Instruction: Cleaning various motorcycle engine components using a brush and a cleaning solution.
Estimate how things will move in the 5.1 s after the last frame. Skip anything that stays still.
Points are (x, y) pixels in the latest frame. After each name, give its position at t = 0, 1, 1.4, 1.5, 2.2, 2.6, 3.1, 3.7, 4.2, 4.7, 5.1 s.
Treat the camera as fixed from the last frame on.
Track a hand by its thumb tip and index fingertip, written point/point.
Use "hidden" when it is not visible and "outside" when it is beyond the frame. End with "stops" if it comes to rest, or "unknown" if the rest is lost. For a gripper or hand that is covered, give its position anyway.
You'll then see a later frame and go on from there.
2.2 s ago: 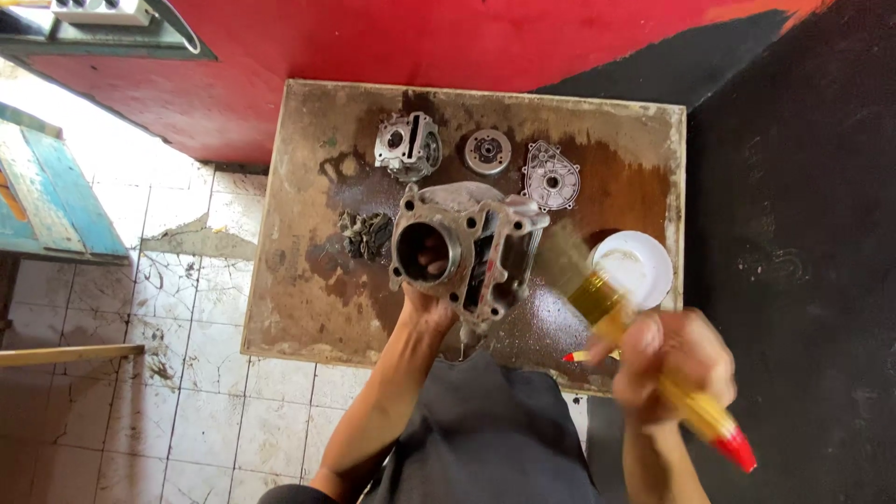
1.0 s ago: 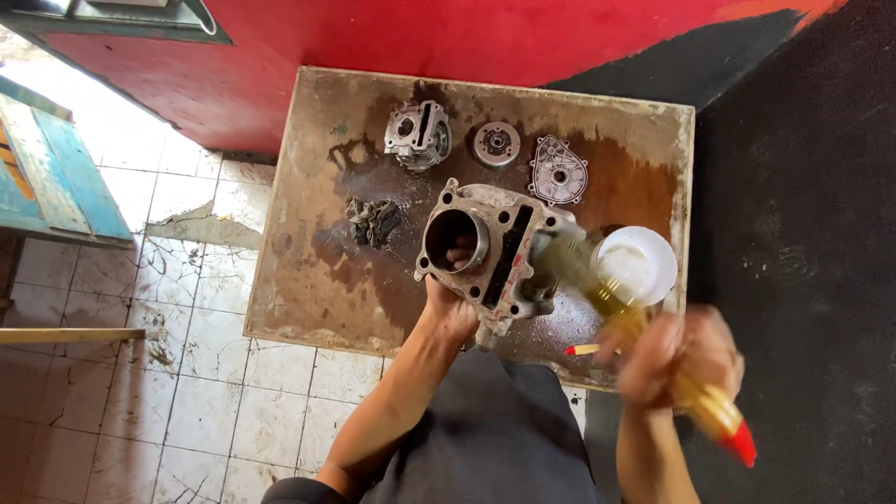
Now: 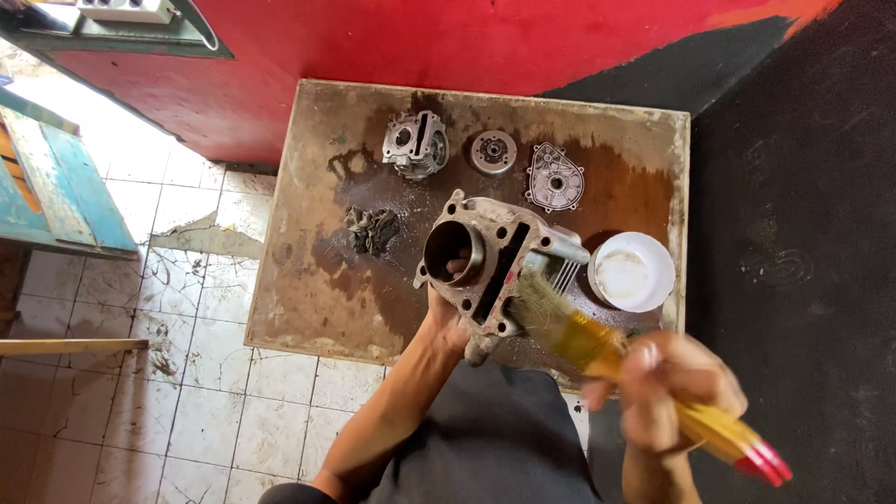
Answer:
metal engine cylinder block: (497, 266) (491, 268) (490, 269) (498, 268) (484, 230) (477, 260) (485, 256) (479, 238) (488, 243) (493, 249) (498, 248)
large yellow paintbrush with red tip: (630, 371) (627, 390) (645, 341) (628, 369) (665, 320) (646, 341) (596, 335) (528, 253) (505, 273) (528, 256) (519, 261)
left hand: (452, 238)/(495, 235) (449, 242)/(495, 239) (426, 215)/(475, 209) (421, 217)/(472, 205) (516, 277)/(498, 249) (487, 279)/(485, 273) (487, 278)/(491, 266) (479, 280)/(486, 266) (486, 275)/(462, 228) (485, 264)/(481, 277) (476, 260)/(466, 252)
right hand: (657, 341)/(661, 358) (653, 351)/(673, 351) (663, 320)/(673, 334) (657, 339)/(644, 349) (687, 300)/(696, 326) (661, 322)/(667, 347) (602, 316)/(608, 338) (524, 247)/(530, 257) (499, 266)/(497, 272) (527, 244)/(528, 252) (512, 254)/(510, 259)

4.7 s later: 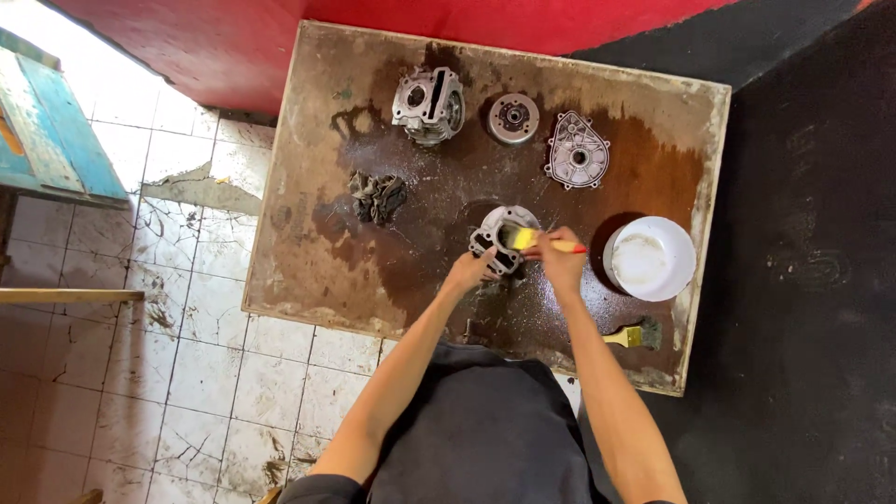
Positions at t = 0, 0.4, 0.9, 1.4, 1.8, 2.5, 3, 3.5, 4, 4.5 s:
metal engine cylinder block: (505, 239) (511, 241) (509, 244) (512, 240) (507, 238) (470, 196) (440, 169) (392, 325) stops
large yellow paintbrush with red tip: (542, 242) (532, 248) (548, 248) (518, 258) (520, 261) (563, 272) (566, 268) (576, 277) (582, 278) (592, 286)
silver ribbed crankcase cover: (577, 151) (577, 151) (577, 151) (577, 151) (577, 151) (577, 151) (577, 151) (577, 151) (519, 61) (536, 115)
left hand: (495, 246)/(489, 258) (486, 242)/(475, 231) (485, 241)/(477, 229) (484, 244)/(478, 232) (483, 243)/(478, 236) (454, 211)/(458, 206) (425, 196)/(426, 185) (504, 177)/(495, 160) (514, 77)/(453, 54) (510, 118)/(505, 102)
right hand: (541, 229)/(542, 238) (525, 240)/(522, 245) (534, 244)/(532, 241) (511, 252)/(509, 255) (510, 261)/(507, 264) (570, 266)/(569, 277) (573, 261)/(571, 272) (583, 265)/(581, 278) (590, 271)/(588, 286) (603, 282)/(603, 295)

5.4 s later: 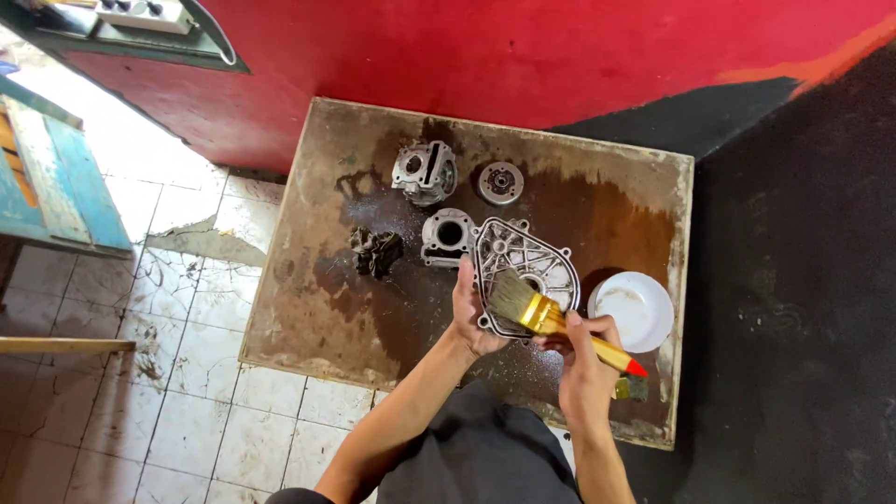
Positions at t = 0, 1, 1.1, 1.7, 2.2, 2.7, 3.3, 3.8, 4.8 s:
large yellow paintbrush with red tip: (563, 325) (563, 321) (548, 331) (591, 322) (578, 348) (549, 357) (561, 334) (539, 334) (553, 328)
silver ribbed crankcase cover: (525, 277) (519, 257) (515, 238) (512, 244) (512, 235) (506, 242) (539, 258) (547, 270) (539, 262)
left hand: (462, 255)/(533, 271) (446, 265)/(514, 282) (441, 261)/(518, 267) (443, 252)/(522, 248) (428, 251)/(502, 243) (425, 245)/(512, 255) (439, 268)/(526, 264) (454, 268)/(526, 298) (444, 250)/(533, 252)
right hand: (577, 318)/(579, 329) (569, 315)/(570, 325) (567, 322)/(563, 333) (600, 311)/(598, 321) (597, 329)/(594, 342) (580, 347)/(578, 363) (591, 324)/(579, 336) (561, 318)/(566, 331) (574, 320)/(575, 331)

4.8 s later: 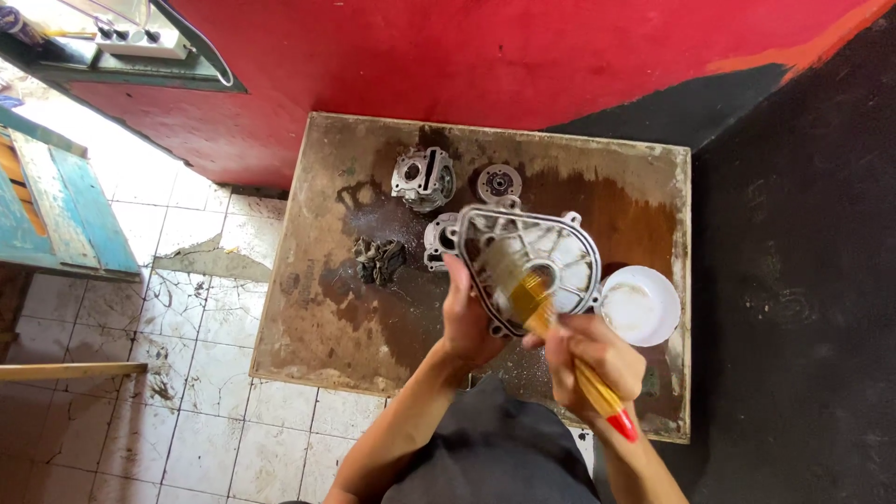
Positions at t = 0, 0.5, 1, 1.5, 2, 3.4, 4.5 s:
large yellow paintbrush with red tip: (556, 333) (573, 326) (633, 302) (582, 334) (559, 367) (564, 366) (546, 347)
silver ribbed crankcase cover: (529, 269) (530, 270) (521, 273) (527, 266) (506, 246) (514, 251) (541, 277)
left hand: (444, 254)/(535, 255) (445, 253)/(542, 253) (439, 260)/(526, 242) (442, 254)/(532, 250) (419, 253)/(502, 239) (429, 262)/(507, 262) (456, 261)/(542, 276)
right hand: (577, 324)/(578, 336) (580, 322)/(581, 332) (636, 305)/(619, 320) (598, 324)/(596, 334) (581, 358)/(582, 373) (597, 356)/(594, 362) (571, 341)/(576, 349)

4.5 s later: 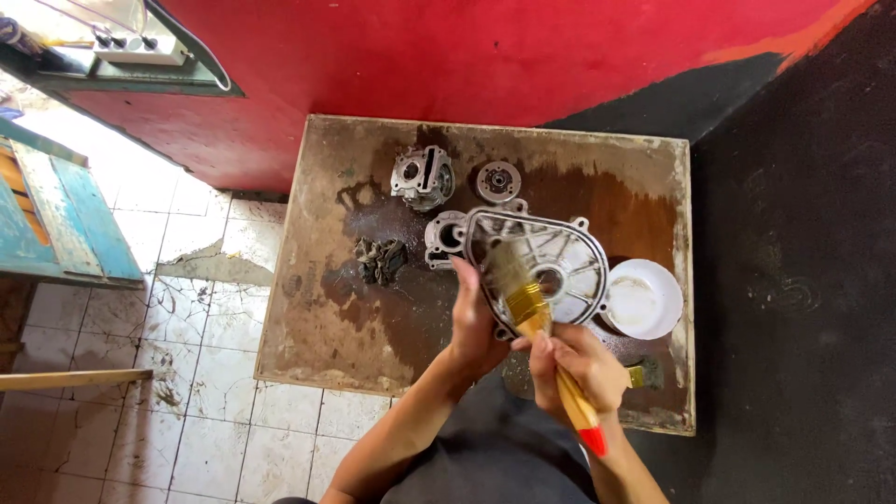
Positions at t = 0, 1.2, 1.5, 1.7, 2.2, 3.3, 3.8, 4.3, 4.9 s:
large yellow paintbrush with red tip: (542, 342) (595, 313) (605, 305) (546, 344) (563, 329) (595, 311) (585, 327) (540, 349) (599, 349)
silver ribbed crankcase cover: (536, 272) (522, 258) (524, 253) (522, 249) (520, 251) (516, 261) stops
left hand: (451, 257)/(538, 271) (440, 254)/(516, 244) (441, 258)/(503, 252) (443, 253)/(512, 270) (439, 263)/(499, 265) (441, 254)/(499, 242) (441, 256)/(502, 252) (443, 259)/(494, 255) (489, 235)/(505, 207)
right hand: (567, 335)/(572, 343) (606, 314)/(607, 325) (613, 313)/(611, 319) (577, 351)/(572, 347) (572, 326)/(580, 337) (593, 312)/(592, 325) (598, 320)/(602, 336) (567, 357)/(571, 354) (615, 339)/(620, 345)

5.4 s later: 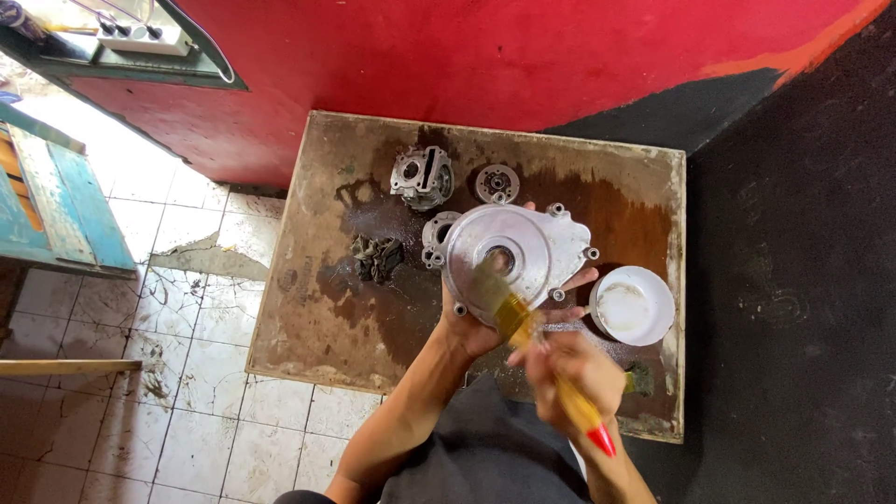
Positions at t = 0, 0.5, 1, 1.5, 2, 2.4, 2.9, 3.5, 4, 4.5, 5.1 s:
large yellow paintbrush with red tip: (536, 350) (597, 304) (584, 311) (537, 348) (519, 351) (591, 310) (585, 353) (618, 335) (625, 303) (605, 333) (619, 320)
silver ribbed crankcase cover: (514, 263) (511, 268) (517, 271) (525, 276) (526, 277) (504, 259) (494, 262) (491, 265) (489, 279) (491, 283) (493, 286)
left hand: (437, 251)/(530, 205) (472, 234)/(524, 208) (504, 251)/(530, 210) (498, 253)/(549, 223) (498, 299)/(541, 210) (504, 231)/(516, 183) (472, 215)/(506, 183) (471, 220)/(510, 188) (432, 278)/(468, 253) (456, 232)/(506, 203) (458, 234)/(517, 205)
right hand: (537, 347)/(551, 357) (599, 309)/(602, 327) (588, 306)/(593, 324) (557, 335)/(555, 336) (561, 324)/(569, 341) (601, 335)/(599, 339) (592, 344)/(593, 350) (612, 377)/(599, 363) (616, 321)/(621, 335) (614, 322)/(620, 333) (603, 346)/(608, 352)

